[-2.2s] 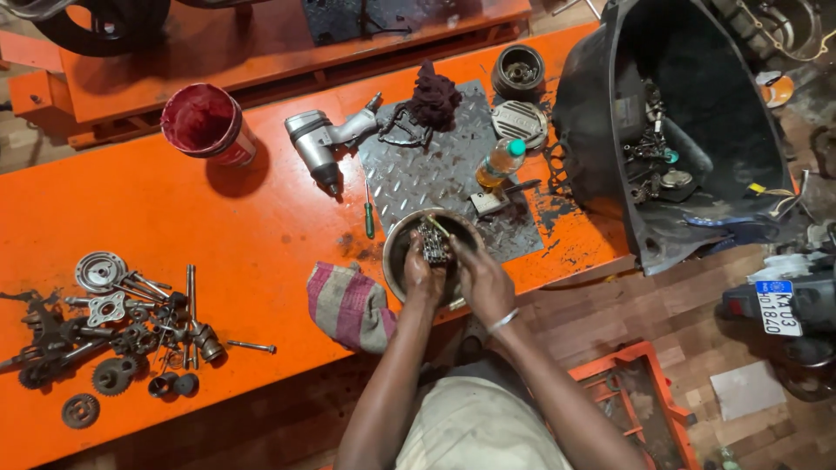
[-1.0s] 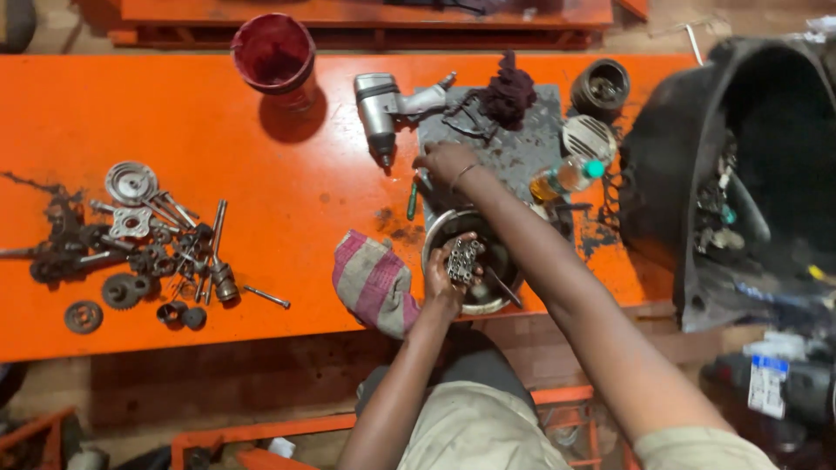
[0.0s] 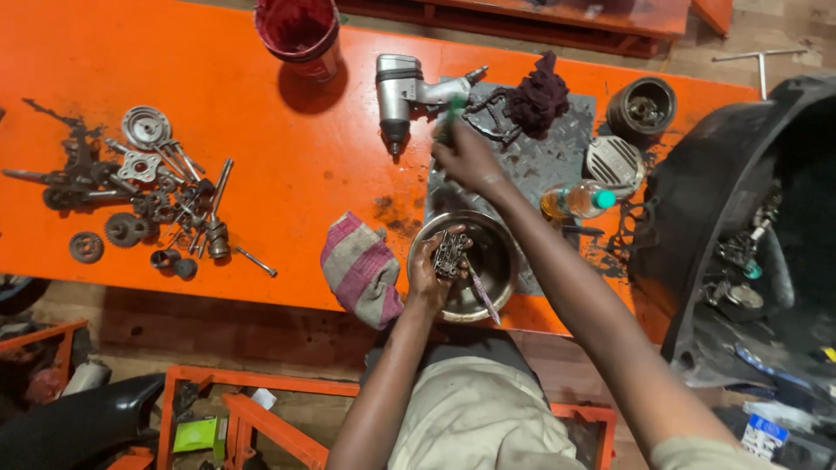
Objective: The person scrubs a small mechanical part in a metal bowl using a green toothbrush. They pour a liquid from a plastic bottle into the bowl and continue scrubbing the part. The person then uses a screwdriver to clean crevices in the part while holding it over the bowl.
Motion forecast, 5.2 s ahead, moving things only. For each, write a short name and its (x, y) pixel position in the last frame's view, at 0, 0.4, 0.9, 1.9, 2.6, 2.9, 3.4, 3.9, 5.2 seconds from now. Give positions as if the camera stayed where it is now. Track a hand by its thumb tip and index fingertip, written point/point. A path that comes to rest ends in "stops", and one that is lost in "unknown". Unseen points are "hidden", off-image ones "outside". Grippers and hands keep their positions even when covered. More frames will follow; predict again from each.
small metal mechanical part: (449, 255) (486, 271) (494, 279) (484, 271) (462, 265) (465, 268) (466, 264) (460, 253) (477, 258)
green-handled screwdriver: (451, 124) (551, 257) (568, 276) (554, 263) (492, 262) (507, 271) (511, 274) (513, 278) (498, 289)
left hand: (435, 235)/(458, 228) (478, 249)/(502, 242) (486, 255)/(512, 257) (475, 246)/(501, 250) (467, 240)/(463, 231) (473, 245)/(470, 235) (476, 246)/(472, 236) (476, 245)/(469, 231) (495, 263)/(495, 252)
right hand: (434, 147)/(440, 134) (517, 254)/(528, 247) (532, 261)/(543, 257) (536, 275)/(535, 266) (565, 303)/(563, 296) (531, 287)/(533, 278) (526, 287)/(529, 279) (551, 306)/(554, 298) (488, 294)/(489, 281)

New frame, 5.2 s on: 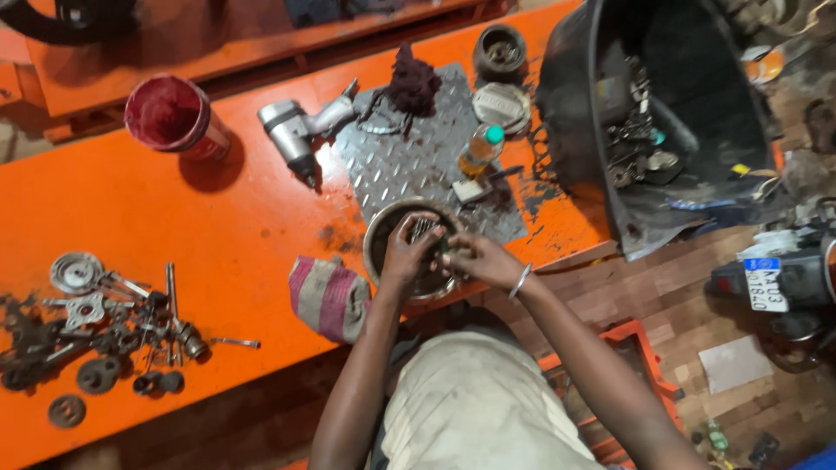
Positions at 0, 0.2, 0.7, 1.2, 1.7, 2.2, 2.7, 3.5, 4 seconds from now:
small metal mechanical part: (421, 235) (417, 240) (432, 244) (430, 250) (435, 254) (437, 252) (437, 249) (434, 239) (437, 241)
green-handled screwdriver: (444, 247) (466, 224) (489, 227) (473, 255) (471, 249) (473, 250) (473, 249) (461, 276) (461, 269)
left hand: (437, 230)/(434, 222) (396, 215)/(430, 212) (430, 226)/(441, 214) (420, 217)/(441, 226) (420, 215)/(445, 227) (425, 214)/(449, 227) (423, 210)/(450, 223) (412, 199)/(438, 211) (408, 199)/(445, 213)
right hand: (446, 260)/(443, 249) (463, 243)/(460, 235) (474, 232)/(469, 217) (471, 262)/(471, 242) (476, 258)/(466, 233) (477, 258)/(466, 236) (476, 258)/(466, 238) (455, 281)/(442, 260) (464, 260)/(449, 240)

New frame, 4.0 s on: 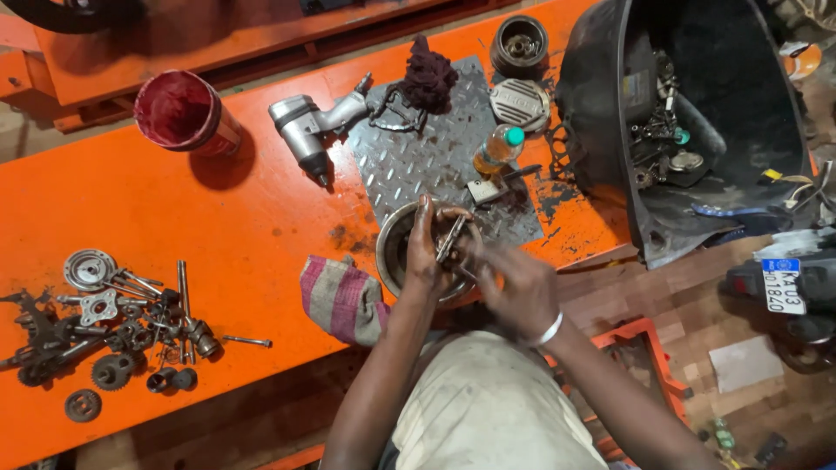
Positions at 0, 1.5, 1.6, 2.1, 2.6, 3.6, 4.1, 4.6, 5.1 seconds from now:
green-handled screwdriver: (475, 272) (467, 274) (464, 274) (464, 260) (462, 256) (456, 258) (461, 255) (464, 260) (466, 262)
left hand: (420, 196)/(458, 212) (405, 196)/(443, 206) (406, 195)/(444, 207) (410, 201)/(444, 210) (418, 212)/(448, 221) (405, 214)/(435, 219) (409, 212)/(443, 220) (416, 216)/(447, 224) (416, 216)/(453, 228)
right hand: (478, 262)/(464, 241) (467, 284)/(451, 261) (468, 287)/(451, 264) (467, 269)/(458, 248) (450, 270)/(465, 242) (443, 269)/(461, 251) (448, 271)/(465, 231) (444, 280)/(468, 235) (446, 283)/(467, 226)

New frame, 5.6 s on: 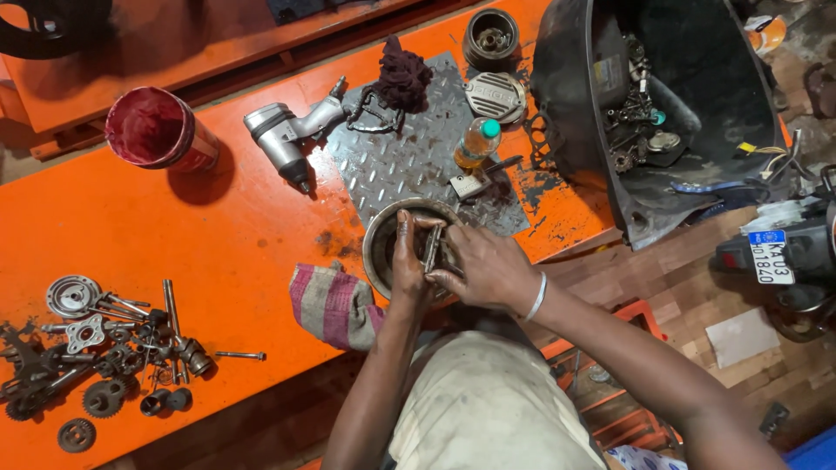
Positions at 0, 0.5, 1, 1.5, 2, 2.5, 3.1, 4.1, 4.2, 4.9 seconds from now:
right hand: (435, 275)/(454, 236) (439, 281)/(455, 225) (445, 280)/(462, 239) (443, 273)/(458, 248) (465, 265)/(461, 240) (462, 271)/(460, 234) (462, 266)/(457, 250) (457, 261)/(456, 256) (456, 257)/(456, 249) (451, 263)/(447, 249)

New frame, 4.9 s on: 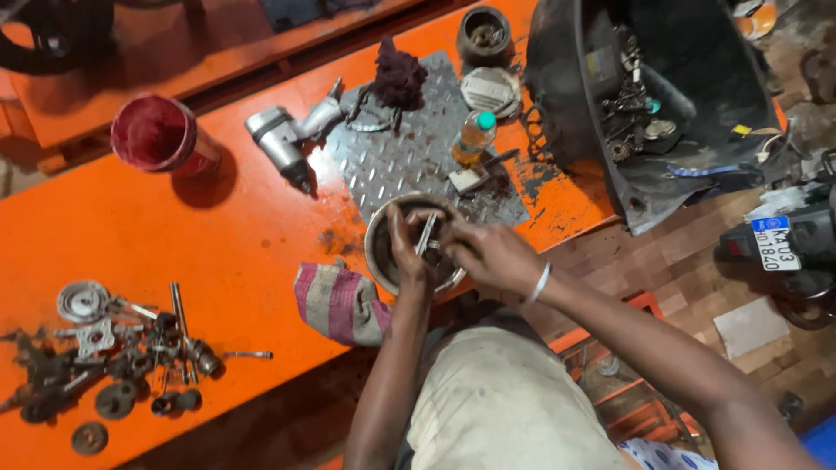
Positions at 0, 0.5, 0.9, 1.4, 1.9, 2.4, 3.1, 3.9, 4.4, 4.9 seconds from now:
green-handled screwdriver: (453, 248) (444, 255) (448, 248) (455, 256) (444, 251) (453, 255) (461, 264) (464, 261) (460, 248) (461, 260)
left hand: (390, 210)/(435, 217) (383, 211)/(424, 215) (382, 213)/(421, 219) (375, 209)/(412, 213) (386, 207)/(413, 212) (386, 205)/(429, 215) (373, 206)/(426, 217) (369, 208)/(426, 212) (374, 213)/(422, 212) (395, 206)/(441, 214)
right hand: (451, 252)/(447, 238) (443, 258)/(440, 245) (442, 260)/(436, 248) (445, 265)/(441, 255) (451, 274)/(440, 250) (458, 266)/(445, 243) (446, 275)/(436, 265) (455, 272)/(443, 263) (469, 282)/(452, 256) (474, 276)/(466, 253)

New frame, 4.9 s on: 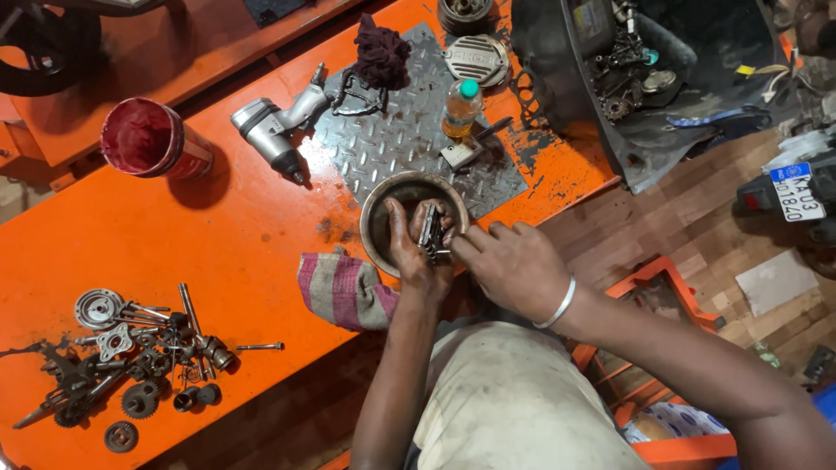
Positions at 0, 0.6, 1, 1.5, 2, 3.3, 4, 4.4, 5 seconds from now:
small metal mechanical part: (431, 231) (438, 231) (444, 240) (429, 244) (432, 248) (427, 230) stops
green-handled screwdriver: (455, 252) (459, 244) (464, 242) (462, 249) (462, 260) (457, 241) (447, 244) (450, 230) (445, 254)
left hand: (386, 204)/(433, 207) (392, 210)/(430, 210) (412, 209)/(451, 222) (412, 216)/(434, 217) (416, 221)/(426, 222) (391, 212)/(438, 203) (380, 214)/(429, 203) (379, 212)/(429, 204) (378, 209)/(436, 207)
right hand: (469, 267)/(459, 244) (453, 267)/(476, 261) (453, 275)/(464, 226) (453, 283)/(470, 247) (446, 279)/(473, 253) (464, 252)/(464, 236) (449, 257)/(445, 233) (458, 244)/(459, 228) (450, 259)/(447, 256)

